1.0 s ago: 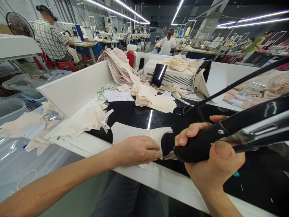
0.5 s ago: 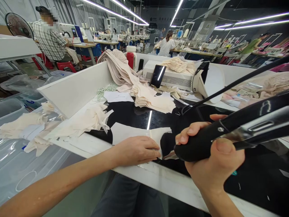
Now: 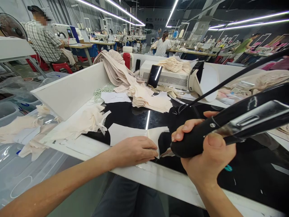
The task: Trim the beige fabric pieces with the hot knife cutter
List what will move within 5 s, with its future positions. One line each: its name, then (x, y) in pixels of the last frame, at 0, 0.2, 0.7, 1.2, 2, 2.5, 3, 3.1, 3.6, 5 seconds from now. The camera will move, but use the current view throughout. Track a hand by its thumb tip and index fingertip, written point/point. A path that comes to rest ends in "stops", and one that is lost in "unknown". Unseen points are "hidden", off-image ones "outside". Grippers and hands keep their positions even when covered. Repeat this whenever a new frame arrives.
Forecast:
black hot knife cutter: (230, 127) (230, 126) (227, 126) (228, 125) (228, 124) (239, 122) (240, 109) (234, 108) (228, 107) (229, 110)
beige fabric piece: (137, 136) (137, 136) (137, 136) (137, 136) (137, 136) (137, 139) (138, 146) (136, 145) (134, 144) (133, 145)
left hand: (155, 157)/(157, 157) (156, 157)/(157, 157) (155, 157)/(157, 158) (155, 157)/(157, 158) (155, 157)/(160, 153) (149, 161)/(153, 159) (163, 153)/(165, 151) (166, 151)/(168, 148) (163, 147)/(165, 143) (162, 147)/(165, 142)
right hand: (199, 126)/(205, 115) (198, 127)/(205, 116) (195, 127)/(202, 118) (195, 126)/(202, 118) (194, 125)/(201, 117) (207, 126)/(214, 114) (212, 109)/(217, 111) (207, 109)/(212, 112) (197, 110)/(206, 113) (199, 112)/(208, 115)

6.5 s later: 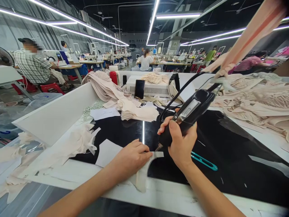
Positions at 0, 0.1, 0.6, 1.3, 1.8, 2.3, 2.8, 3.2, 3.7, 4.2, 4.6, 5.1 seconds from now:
black hot knife cutter: (186, 116) (186, 116) (194, 116) (190, 120) (196, 121) (203, 128) (198, 130) (200, 130) (203, 125) (186, 118) (180, 116) (183, 119)
beige fabric piece: (129, 160) (129, 160) (129, 161) (128, 161) (129, 160) (134, 157) (132, 153) (131, 154) stops
left hand: (149, 156)/(152, 157) (149, 156)/(152, 157) (149, 155)/(152, 157) (150, 156)/(152, 157) (148, 155)/(151, 155) (139, 160)/(144, 160) (139, 153)/(143, 157) (147, 165)/(145, 161) (154, 188)/(153, 159) (157, 189)/(155, 160) (156, 190)/(154, 161) (152, 185)/(149, 161)
right hand: (166, 120)/(175, 118) (167, 119)/(176, 119) (174, 119)/(181, 118) (171, 123)/(179, 119) (175, 123)/(183, 120) (176, 129)/(188, 123) (173, 131)/(185, 124) (174, 134)/(183, 131) (176, 128)/(187, 120) (166, 121)/(174, 119) (161, 119)/(169, 117) (160, 124)/(170, 120)

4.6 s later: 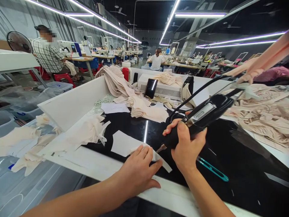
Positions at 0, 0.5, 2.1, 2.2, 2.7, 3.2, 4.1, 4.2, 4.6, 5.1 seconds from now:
black hot knife cutter: (199, 119) (203, 122) (191, 113) (196, 113) (209, 120) (225, 128) (236, 137) (238, 138) (242, 139) (244, 139)
beige fabric piece: (137, 150) (138, 151) hidden hidden hidden (143, 161) (154, 157) (154, 157) (152, 156) (155, 156)
left hand: (160, 188)/(160, 160) (157, 182)/(155, 160) unknown
right hand: (178, 120)/(185, 119) (177, 125)/(186, 122) (168, 116)/(182, 116) (171, 115)/(187, 113) unknown

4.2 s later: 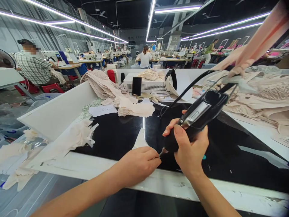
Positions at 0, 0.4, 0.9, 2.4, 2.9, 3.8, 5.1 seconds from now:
black hot knife cutter: (196, 119) (199, 120) (199, 120) (185, 111) (184, 112) (191, 117) (183, 114)
beige fabric piece: (141, 151) (140, 150) (143, 149) (144, 151) (143, 152) (145, 156) (138, 170)
left hand: (156, 163)/(159, 165) (152, 161)/(156, 160) (151, 161)/(157, 159) (152, 161)/(158, 159) (151, 165)/(158, 160) (150, 164)/(153, 159) (145, 151)/(146, 153)
right hand: (172, 123)/(181, 122) (172, 125)/(181, 123) (172, 126)/(184, 118) (164, 117)/(172, 116) (163, 117)/(172, 117) (167, 121)/(178, 113) (160, 120)/(172, 112)

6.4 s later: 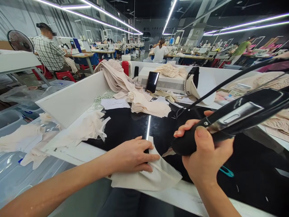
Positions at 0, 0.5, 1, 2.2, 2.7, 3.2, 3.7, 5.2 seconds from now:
black hot knife cutter: (228, 121) (223, 117) (213, 113) (205, 113) (206, 112) (211, 115) (217, 112) (269, 114)
beige fabric piece: (149, 173) (150, 173) (150, 173) (149, 173) (149, 173) (149, 174) (148, 173) (140, 171)
teal thread snips: (225, 171) (225, 171) (225, 171) (225, 171) (225, 171) (225, 171) (225, 171) (215, 170)
left hand: (152, 172)/(158, 159) (154, 172)/(159, 159) (154, 173)/(159, 160) (153, 172)/(158, 159) (153, 172)/(158, 159) (153, 171)/(158, 159) (152, 164)/(158, 154) (161, 161)/(155, 156)
right hand: (193, 123)/(206, 114) (187, 120)/(200, 113) (183, 116)/(197, 110) (178, 115)/(189, 111) (178, 114)/(189, 113) (180, 117)/(193, 110) (184, 116)/(197, 114) (205, 170)/(206, 170)

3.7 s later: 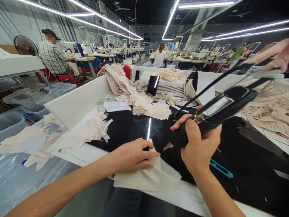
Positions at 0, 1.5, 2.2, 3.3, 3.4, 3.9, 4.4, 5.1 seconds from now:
black hot knife cutter: (213, 115) (259, 116) stops
beige fabric piece: (149, 174) (142, 172) (150, 184) (137, 184) (137, 185) (139, 185) stops
teal thread snips: (220, 168) (209, 166) (192, 175) (171, 182) (170, 184) (163, 186) (160, 185) (159, 183)
left hand: (154, 165)/(159, 155) (162, 162)/(156, 158) (175, 182)/(172, 176) (160, 187)/(157, 182) (160, 186)/(158, 184) (158, 189)/(155, 187) (155, 187)/(153, 189) (157, 189)/(154, 188)
right hand: (184, 118)/(195, 116) (205, 171)/(206, 172) (172, 171)/(176, 179) (172, 188)/(152, 180) (172, 187)/(151, 179) (165, 189)/(148, 185) (163, 187)/(160, 204) (161, 185)/(154, 197)

